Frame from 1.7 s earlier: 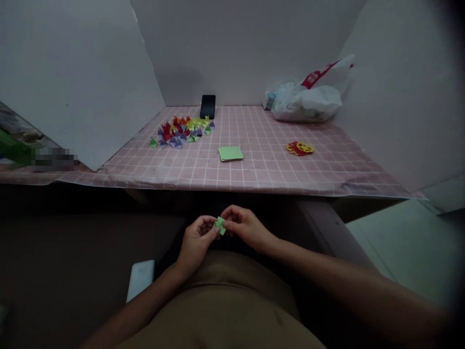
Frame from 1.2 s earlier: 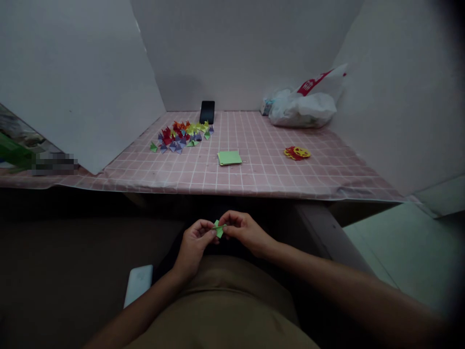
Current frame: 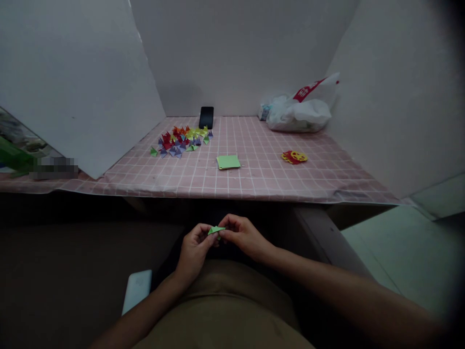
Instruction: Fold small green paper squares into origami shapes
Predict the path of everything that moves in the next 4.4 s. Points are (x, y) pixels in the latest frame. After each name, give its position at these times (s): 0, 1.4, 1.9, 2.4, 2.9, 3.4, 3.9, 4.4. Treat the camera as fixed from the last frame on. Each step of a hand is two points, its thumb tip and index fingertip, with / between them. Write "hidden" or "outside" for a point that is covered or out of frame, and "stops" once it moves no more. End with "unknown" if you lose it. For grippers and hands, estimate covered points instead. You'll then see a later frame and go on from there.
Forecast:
folded green origami paper: (216, 231) (216, 238) (217, 238) (220, 241) (217, 231) (216, 232) (217, 239) (218, 243)
left hand: (218, 233)/(217, 233) (212, 235)/(210, 232) (213, 234)/(214, 239) (217, 237)/(219, 242) (214, 232)/(214, 234) (217, 236)/(214, 236) (214, 235)/(213, 238) (218, 240)/(215, 243)

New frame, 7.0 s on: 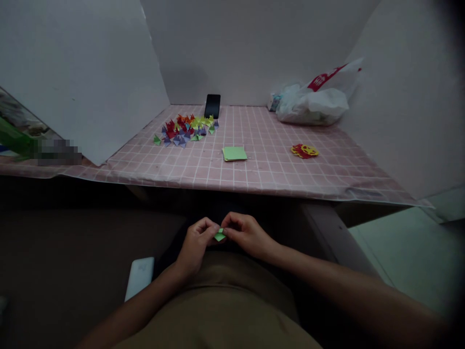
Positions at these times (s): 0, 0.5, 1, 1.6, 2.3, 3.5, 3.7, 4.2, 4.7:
left hand: (220, 225)/(218, 234) (222, 225)/(220, 233) (221, 225)/(221, 233) (221, 226)/(221, 233) (222, 227)/(221, 232) (220, 224)/(221, 232) (212, 218)/(219, 227) (220, 226)/(220, 228) (218, 225)/(215, 228)
right hand: (224, 232)/(224, 232) (222, 230)/(225, 230) (224, 226)/(225, 230) (223, 231)/(226, 231) (223, 231)/(225, 231) (222, 231)/(226, 232) (223, 228)/(226, 230) (224, 227)/(227, 229) (226, 222)/(227, 222)

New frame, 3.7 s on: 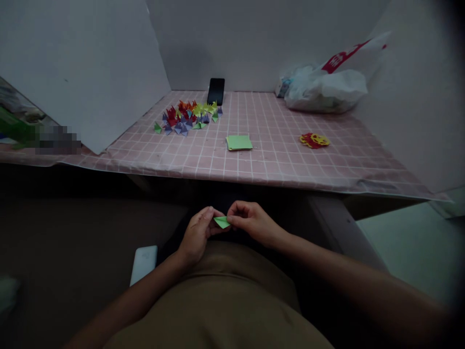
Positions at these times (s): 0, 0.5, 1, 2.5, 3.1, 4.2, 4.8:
folded green origami paper: (222, 222) (225, 222) (222, 218) (225, 213) stops
left hand: (215, 208)/(222, 218) (223, 216)/(223, 219) (221, 216)/(218, 218) (224, 213)/(221, 216) stops
right hand: (226, 219)/(229, 221) (227, 218)/(230, 220) (229, 213)/(230, 213) (230, 214)/(231, 218) (229, 214)/(230, 217) (228, 216)/(232, 219) (227, 217)/(229, 209)

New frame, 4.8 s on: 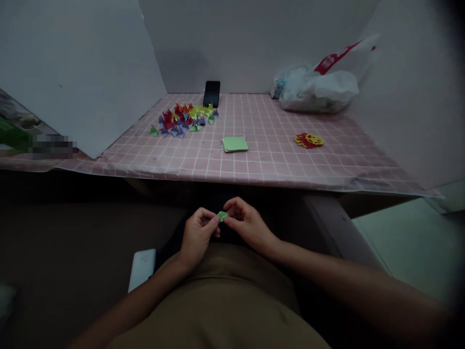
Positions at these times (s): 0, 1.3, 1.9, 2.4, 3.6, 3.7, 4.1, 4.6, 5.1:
right hand: (224, 219)/(225, 211) (223, 216)/(225, 218) (221, 222)/(220, 218) (222, 219)/(221, 220) (226, 217)/(225, 219) (226, 216)/(226, 219) (227, 216)/(227, 218) (226, 217)/(226, 220) (222, 222)/(223, 222)

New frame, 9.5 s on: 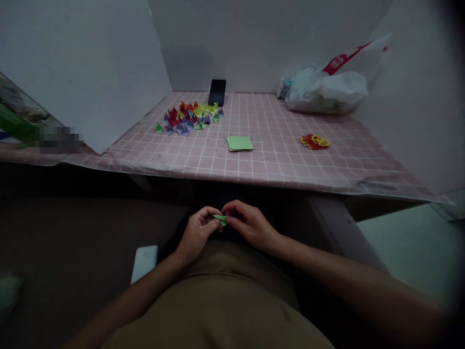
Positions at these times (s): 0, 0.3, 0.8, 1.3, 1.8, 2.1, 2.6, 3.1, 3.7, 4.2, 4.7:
folded green origami paper: (221, 219) (222, 217) (222, 220) (225, 226) (226, 227) (224, 226) (225, 226) (219, 220) (220, 219) stops
right hand: (226, 219)/(224, 216) (224, 221)/(224, 218) (225, 220)/(224, 218) (226, 222)/(228, 224) (228, 224)/(228, 225) (227, 222)/(226, 223) (228, 222)/(223, 225) (225, 224)/(219, 223) (225, 222)/(228, 224) (227, 221)/(232, 226) (227, 219)/(233, 225)

